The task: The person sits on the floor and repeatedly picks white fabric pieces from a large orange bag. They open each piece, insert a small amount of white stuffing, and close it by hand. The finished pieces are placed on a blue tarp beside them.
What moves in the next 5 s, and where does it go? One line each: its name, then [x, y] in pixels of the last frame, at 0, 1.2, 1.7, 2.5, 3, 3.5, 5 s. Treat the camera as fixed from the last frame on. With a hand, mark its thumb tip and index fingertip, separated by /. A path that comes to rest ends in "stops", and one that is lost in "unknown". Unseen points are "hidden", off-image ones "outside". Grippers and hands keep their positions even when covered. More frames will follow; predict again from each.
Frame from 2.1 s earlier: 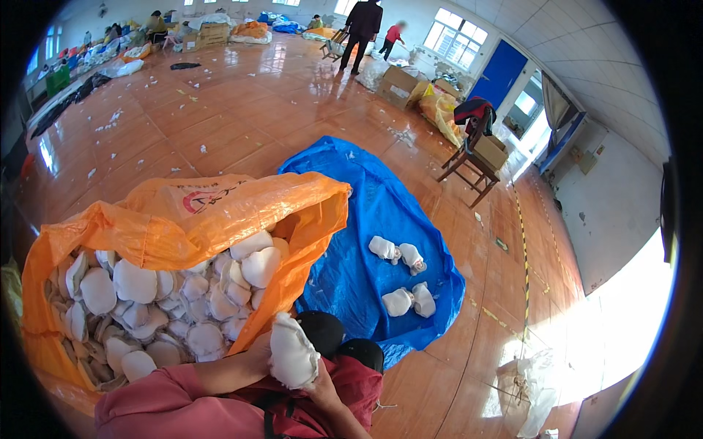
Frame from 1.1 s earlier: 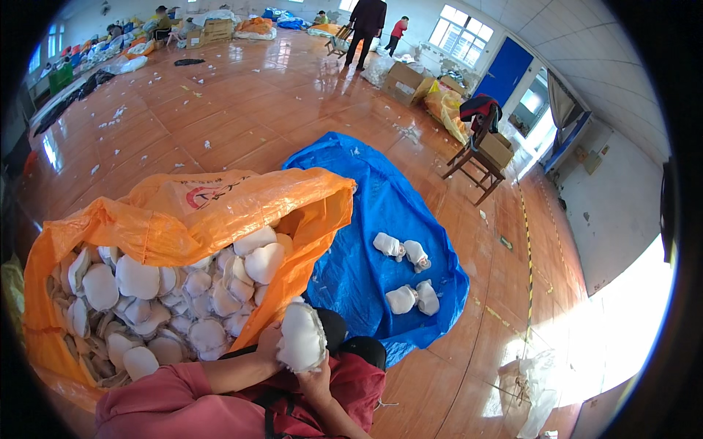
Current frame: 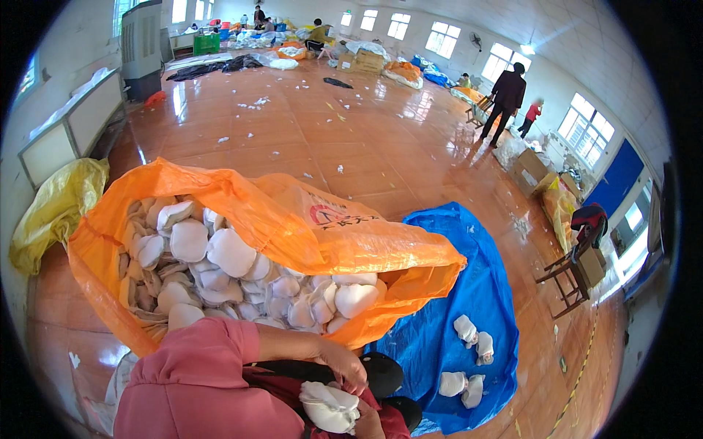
white fabric piece: [330, 407] [323, 417] [310, 413] [329, 400] [329, 406] [323, 403] [317, 396]
left hand: [363, 388]/[356, 395] [319, 420]/[331, 403] [326, 400]/[324, 395] [342, 404]/[351, 387] [312, 410]/[332, 396] [314, 409]/[336, 394] [306, 388]/[312, 379]
right hand: [343, 416]/[349, 402] [323, 421]/[333, 408] [316, 411]/[329, 403] [344, 390]/[360, 384] [342, 412]/[346, 394] [341, 387]/[341, 384] [324, 415]/[330, 392]

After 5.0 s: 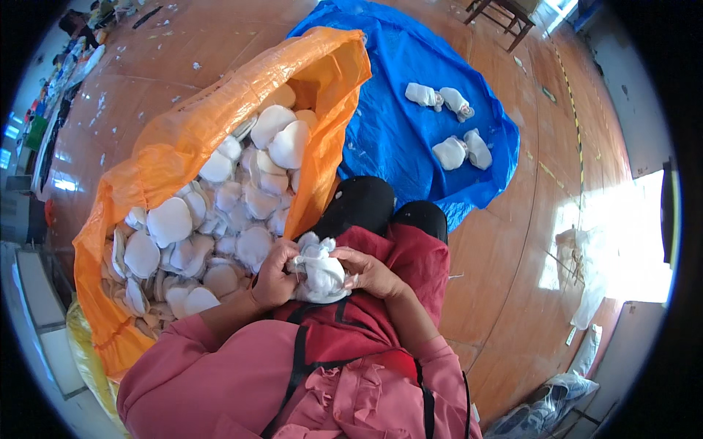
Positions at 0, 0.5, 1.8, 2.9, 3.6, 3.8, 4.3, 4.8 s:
white fabric piece: [320, 271] [317, 267] [314, 258] [312, 272] [305, 269] [308, 268] [318, 257] [324, 254]
left hand: [305, 272]/[298, 260] [300, 261]/[300, 250] [312, 265]/[304, 250] [308, 283]/[302, 268] [298, 296]/[301, 264] [299, 293]/[302, 258] [305, 269]/[311, 250] [314, 260]/[320, 247]
right hand: [342, 284]/[328, 256] [326, 293]/[322, 251] [311, 275]/[322, 249] [314, 281]/[316, 268] [314, 280]/[319, 265] [313, 274]/[321, 262] [323, 266]/[326, 255] [335, 261]/[336, 249]

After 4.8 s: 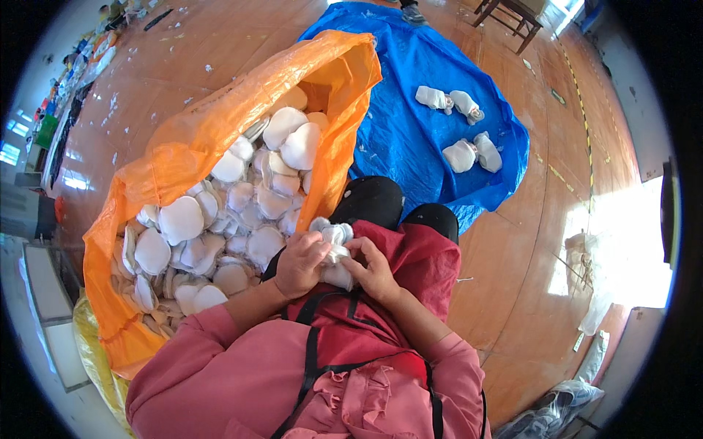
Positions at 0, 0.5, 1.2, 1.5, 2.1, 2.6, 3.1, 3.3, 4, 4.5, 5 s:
white fabric piece: [335, 254] [348, 262] [348, 269] [348, 271] [354, 275] [339, 283] [346, 290] [344, 290] [336, 267] [340, 263] [338, 273]
left hand: [325, 259]/[331, 246] [335, 270]/[343, 267] [335, 276]/[341, 275] [338, 286]/[343, 289] [340, 300]/[353, 298] [335, 294]/[337, 271] [344, 298]/[340, 290] [342, 295]/[340, 293] [349, 284]/[323, 281] [341, 294]/[335, 280] [340, 272]/[356, 246]
right hand: [345, 260]/[347, 249] [353, 254]/[349, 235] [357, 278]/[348, 275] [365, 283]/[361, 270] [368, 288]/[365, 264] [370, 289]/[356, 276] [364, 307]/[367, 283] [368, 305]/[370, 295] [355, 282]/[349, 268] [352, 279]/[353, 262] [353, 278]/[356, 262]

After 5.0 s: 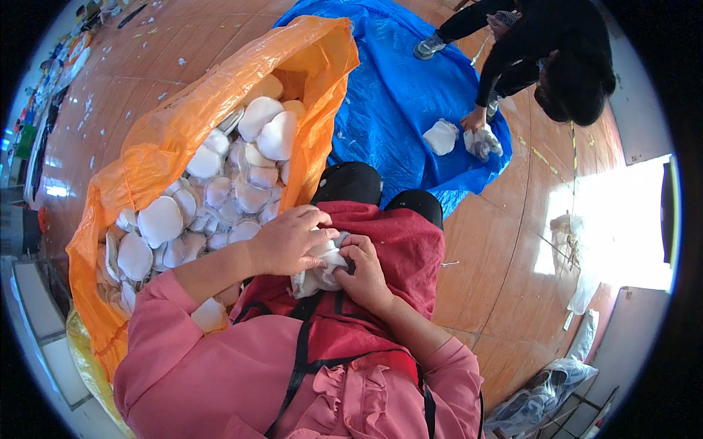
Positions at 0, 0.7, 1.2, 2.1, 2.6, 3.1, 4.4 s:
left hand: [323, 266]/[339, 239] [304, 269]/[317, 263] [307, 267]/[314, 251] [312, 276]/[313, 270] [308, 280]/[311, 272] [305, 277]/[310, 273] [338, 277]/[330, 257]
right hand: [337, 271]/[339, 254] [333, 288]/[338, 270] [335, 277]/[340, 262] [335, 281]/[328, 270] [336, 256]/[333, 231] [321, 262]/[315, 249] [323, 227]/[325, 228]

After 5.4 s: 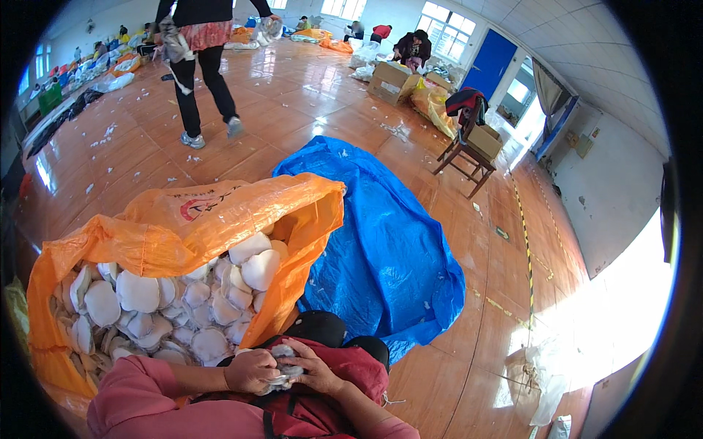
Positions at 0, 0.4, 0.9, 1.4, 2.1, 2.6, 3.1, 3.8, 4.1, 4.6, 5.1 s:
white fabric piece: [283, 369] [278, 369] [270, 373] [281, 368] [294, 361] [296, 361] [291, 368] [297, 381] [300, 388] [306, 383] [314, 380]
left hand: [275, 381]/[277, 376] [271, 379]/[274, 372] [271, 378]/[267, 366] [290, 384]/[281, 349] [304, 365]/[293, 348] [302, 352]/[295, 343] [297, 353]/[292, 347] [299, 388]/[287, 367] [303, 390]/[296, 373] [311, 375]/[310, 366] [312, 399]/[312, 375]
right hand: [288, 380]/[279, 361] [285, 372]/[273, 359] [278, 360]/[273, 353] [288, 347]/[284, 339] [307, 334]/[299, 335] [307, 340]/[299, 333] [293, 376]/[305, 349] [296, 391]/[301, 368] [303, 400]/[305, 376] [295, 393]/[312, 364] [308, 379]/[321, 363]

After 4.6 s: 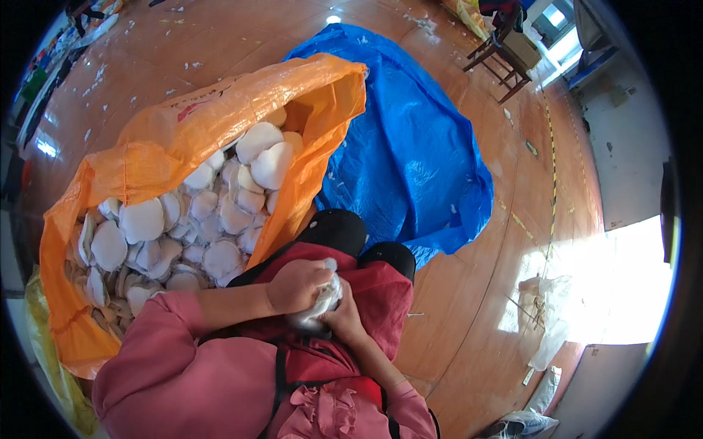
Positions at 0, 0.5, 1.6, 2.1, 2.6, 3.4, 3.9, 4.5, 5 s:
white fabric piece: [322, 301] [331, 297] [330, 260] [330, 266] [329, 269] [328, 274] [326, 273] [328, 270] [322, 276]
left hand: [327, 292]/[327, 283] [328, 322]/[329, 294] [322, 298]/[329, 294] [322, 302]/[331, 298] [317, 302]/[326, 300] [312, 285]/[328, 258] [311, 277]/[315, 262] [309, 272]/[313, 264] [307, 272]/[311, 264]
right hand: [310, 313]/[329, 276] [324, 294]/[339, 275] [341, 278]/[350, 259] [335, 280]/[349, 272] [342, 277]/[344, 287] [338, 277]/[340, 282] [340, 272]/[340, 280] [347, 269]/[346, 270] [334, 276]/[334, 253]

